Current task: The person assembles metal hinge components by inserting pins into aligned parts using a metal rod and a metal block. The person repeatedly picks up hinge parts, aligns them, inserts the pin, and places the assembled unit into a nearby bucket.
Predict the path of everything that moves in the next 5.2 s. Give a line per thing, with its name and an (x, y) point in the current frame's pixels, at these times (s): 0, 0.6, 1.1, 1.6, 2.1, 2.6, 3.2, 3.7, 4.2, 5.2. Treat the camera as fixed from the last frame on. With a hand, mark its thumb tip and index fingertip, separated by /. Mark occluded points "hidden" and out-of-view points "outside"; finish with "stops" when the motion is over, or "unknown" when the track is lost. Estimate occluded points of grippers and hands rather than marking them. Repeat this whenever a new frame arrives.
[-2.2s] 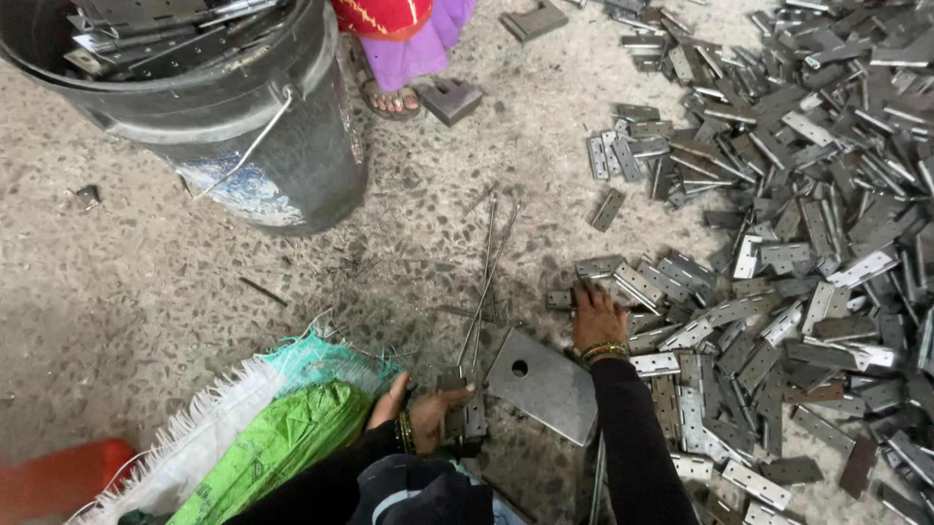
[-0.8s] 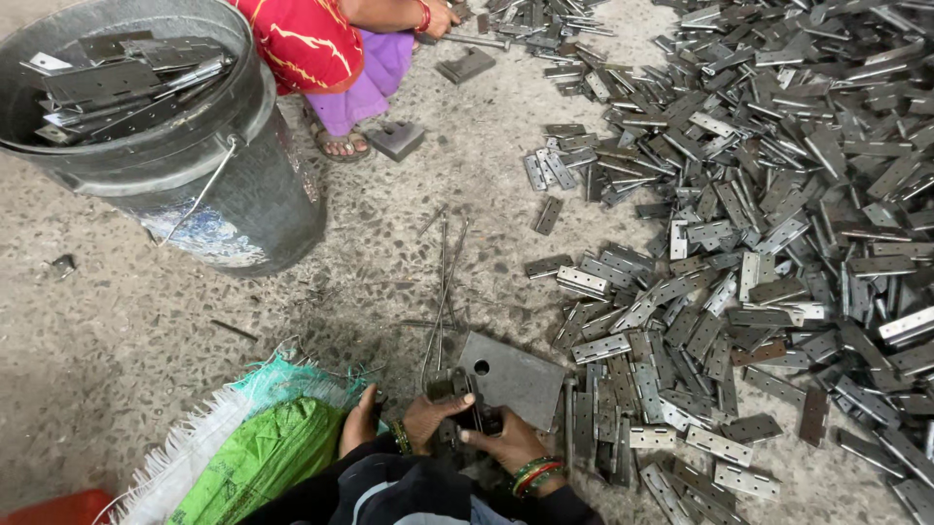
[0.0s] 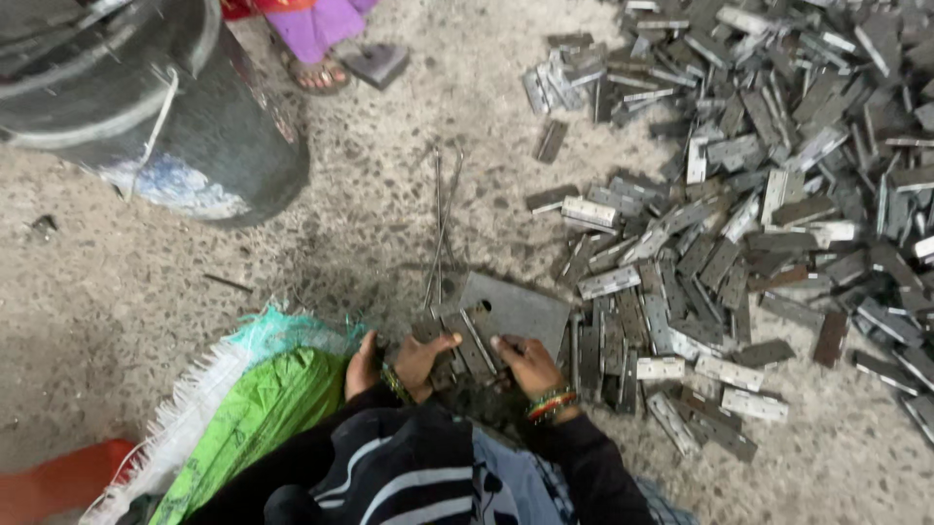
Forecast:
stack of metal hinges: (441, 347) (454, 354) (441, 378) (442, 362) (433, 360) (431, 365) (436, 366) (436, 362) (431, 365) (440, 356)
silver metal hinge: hidden hidden (584, 277) (537, 341) (480, 337) (443, 370) hidden hidden hidden hidden
grey metal hinge: hidden hidden hidden hidden (594, 326) (594, 326) (599, 323) (623, 317) (526, 329) hidden
left hand: (369, 335)/(391, 333) (465, 348)/(471, 335) (395, 346)/(413, 350) (384, 338)/(406, 340) (411, 341)/(423, 349) (367, 336)/(391, 338) (368, 338)/(391, 337) (441, 344)/(453, 349) (416, 340)/(438, 354) (416, 333)/(426, 342)
right hand: (495, 343)/(496, 348) (503, 316)/(506, 303) (570, 276)/(608, 270) (556, 340)/(548, 342) (499, 348)/(505, 346) (441, 396)/(451, 359) (600, 338)/(624, 339) (610, 312)/(618, 293) (533, 346)/(549, 316) (598, 336)/(627, 324)

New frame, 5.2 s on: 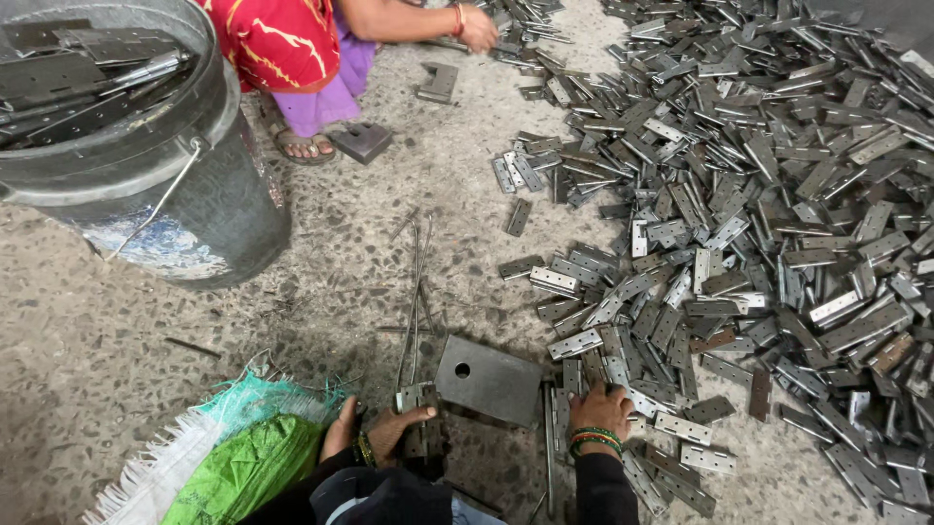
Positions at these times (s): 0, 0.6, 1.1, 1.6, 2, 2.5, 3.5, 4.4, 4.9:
grey metal hinge: (595, 372) (597, 371) (563, 370) (501, 402) (438, 417) hidden hidden hidden hidden
dark metal hinge: hidden hidden hidden hidden (584, 388) (575, 381) (506, 377) (519, 374) (442, 403)
left hand: (398, 399)/(406, 409) (443, 416)/(445, 419) (354, 408)/(383, 414) (352, 405)/(369, 406) (375, 399)/(396, 405) (424, 416)/(427, 413) (377, 403)/(403, 406) (355, 393)/(384, 393) (385, 392)/(408, 399)
right hand: (572, 396)/(597, 383) (585, 390)/(592, 382) (551, 379)/(550, 379) (507, 401)/(513, 412) (415, 465)/(435, 410) (557, 404)/(583, 394) (517, 401)/(524, 371) (525, 372)/(530, 375) (454, 420)/(474, 414)

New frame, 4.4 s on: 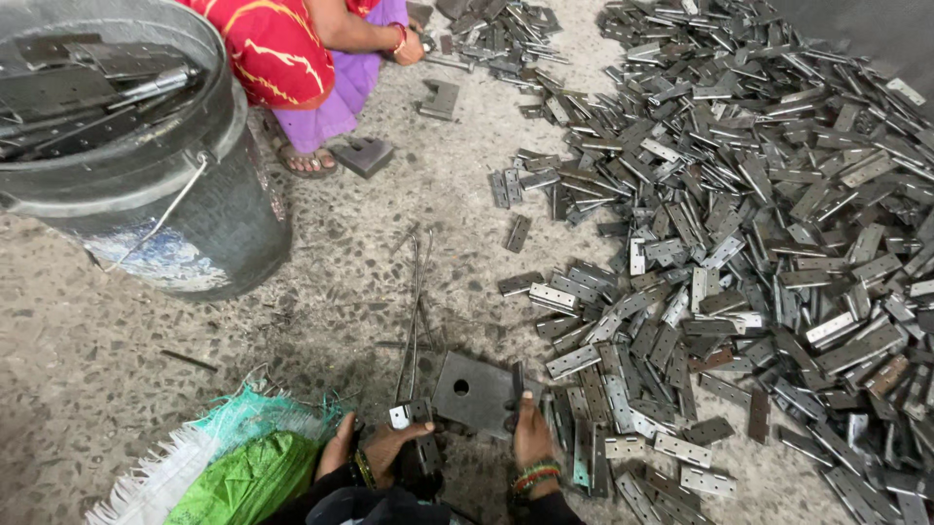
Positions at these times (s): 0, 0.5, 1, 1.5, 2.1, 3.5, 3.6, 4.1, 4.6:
stack of metal hinges: (417, 437) (411, 435) (398, 437) (405, 435) (415, 448) (500, 405) (503, 407) (505, 405) (484, 389)
thick metal rod: (550, 423) (550, 423) (550, 423) (550, 423) (550, 423) (501, 403) (504, 399) (518, 402) (525, 403)
dark metal hinge: (517, 394) (438, 423) (437, 433) (424, 419) hidden hidden hidden hidden hidden
left hand: (348, 410)/(378, 410) (379, 410)/(402, 417) (384, 413)/(405, 419) (409, 415)/(416, 423) (417, 419)/(427, 431) (506, 429)/(514, 394) (506, 428)/(513, 394) (505, 427)/(512, 389) (482, 404)/(480, 372)
right hand: (522, 392)/(526, 394) (449, 440)/(469, 433) (453, 433)/(450, 428) (437, 447)/(439, 431) (408, 478)/(419, 433) (519, 449)/(527, 420) (527, 442)/(530, 413) (529, 451)/(539, 424) (532, 453)/(543, 440)

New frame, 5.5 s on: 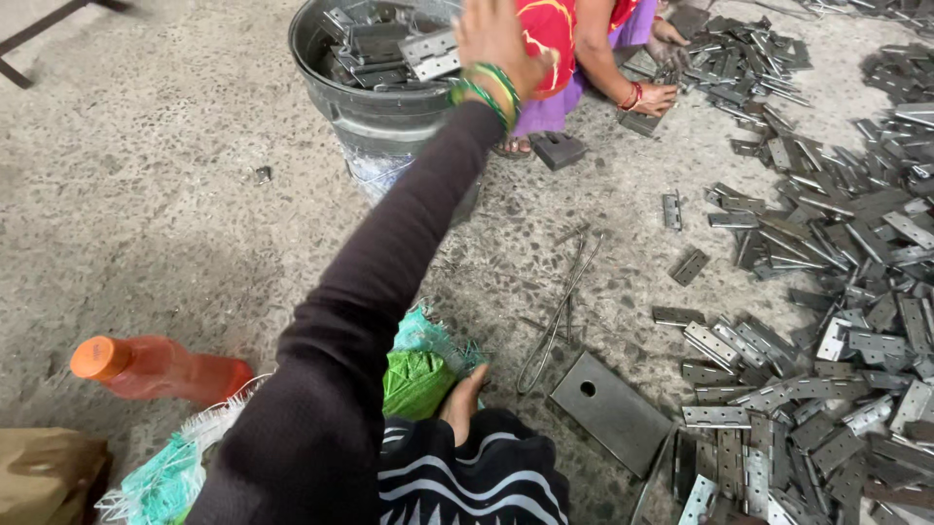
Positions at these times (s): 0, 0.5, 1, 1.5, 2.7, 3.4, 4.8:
bunch of metal hinges: hidden (605, 380) (572, 386) (582, 390) (562, 393) (547, 391) (538, 396)
dark metal hinge: hidden hidden (726, 433) (687, 441) (580, 402) hidden hidden
steel hinge with holes: hidden hidden hidden hidden hidden (764, 417) (602, 373)
left hand: (573, 77)/(540, 8) (613, 402)/(611, 381) (590, 402)/(585, 394) (593, 369)/(600, 379) (564, 376)/(558, 390) (567, 378)/(567, 390) (553, 380)/(544, 386)
right hand: (673, 475)/(706, 483) (693, 484)/(728, 499) (709, 449)/(732, 462) (668, 454)/(704, 447) (562, 433)/(570, 415) (770, 436)/(789, 424) (604, 412)/(583, 371)

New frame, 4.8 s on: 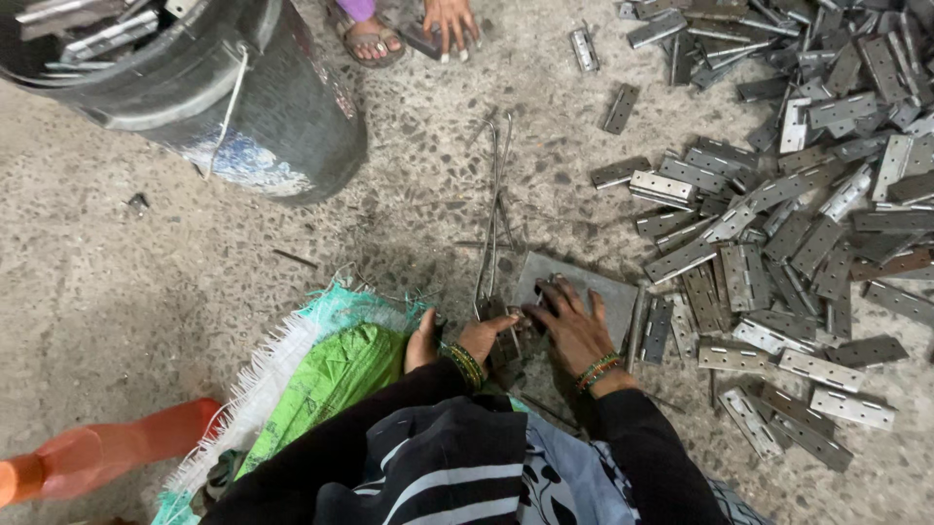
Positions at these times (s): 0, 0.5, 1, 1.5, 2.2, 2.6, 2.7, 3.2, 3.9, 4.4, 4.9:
bunch of metal hinges: (504, 335) (498, 334) (508, 334) (514, 325) (513, 323) (508, 324) (506, 322) (498, 347) (485, 342) (493, 345) (500, 329)
steel hinge with holes: (552, 293) (608, 317) (623, 299) (599, 297) (554, 327) (549, 308) (546, 302) hidden hidden hidden hidden
dark metal hinge: hidden hidden hidden hidden hidden hidden hidden (681, 256) (614, 297) (590, 324) (540, 327)
left hand: (510, 317)/(510, 321) (510, 319)/(511, 320) (519, 317)/(524, 318) (527, 307)/(525, 319) (539, 318)/(527, 324) (527, 306)/(517, 302) (514, 294)/(526, 301) (502, 327)/(511, 328) (495, 331)/(505, 336) (505, 330)/(506, 338) (517, 321)/(514, 328)
right hand: (566, 333)/(531, 300) (599, 318)/(618, 309) (595, 312)/(619, 294) (579, 321)/(587, 318) (548, 334)/(553, 333) (569, 318)/(567, 320) (561, 317)/(567, 312) (663, 279)/(660, 249) (617, 318)/(615, 284) (591, 326)/(608, 328) (553, 330)/(553, 324)

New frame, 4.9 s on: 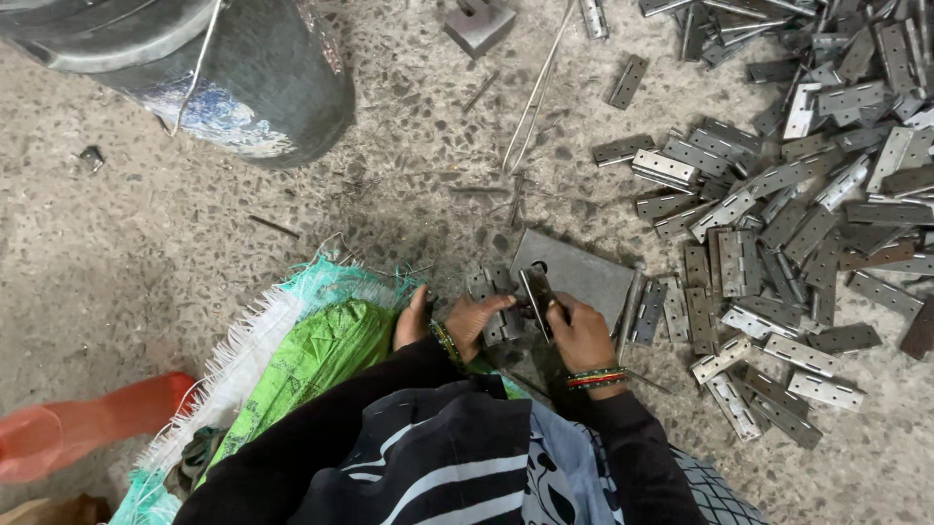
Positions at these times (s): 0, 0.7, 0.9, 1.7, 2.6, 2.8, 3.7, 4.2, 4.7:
bunch of metal hinges: (495, 303) (497, 291) (496, 301) (492, 304) (495, 308) (480, 306) (485, 307) (480, 302) (476, 298)
dark metal hinge: (537, 302) (516, 311) hidden hidden hidden hidden hidden hidden hidden
blue-grey metal hinge: (649, 312) (649, 312) (643, 290) (608, 258) (526, 290) (536, 307) (599, 273) (520, 297) (493, 308)
left hand: (514, 296)/(508, 302) (495, 279)/(513, 289) (508, 296)/(512, 291) (502, 293)/(503, 293) (492, 277)/(500, 282) (491, 290)/(493, 291) (494, 289)/(493, 292) (499, 294)/(501, 293) (493, 289)/(502, 288)
right hand: (551, 306)/(550, 298) (529, 315)/(525, 299) (618, 298)/(639, 303) (605, 280)/(618, 252) (532, 312)/(537, 295) (549, 317)/(551, 301) (598, 276)/(602, 275) (534, 303)/(536, 299) (511, 333)/(520, 300)

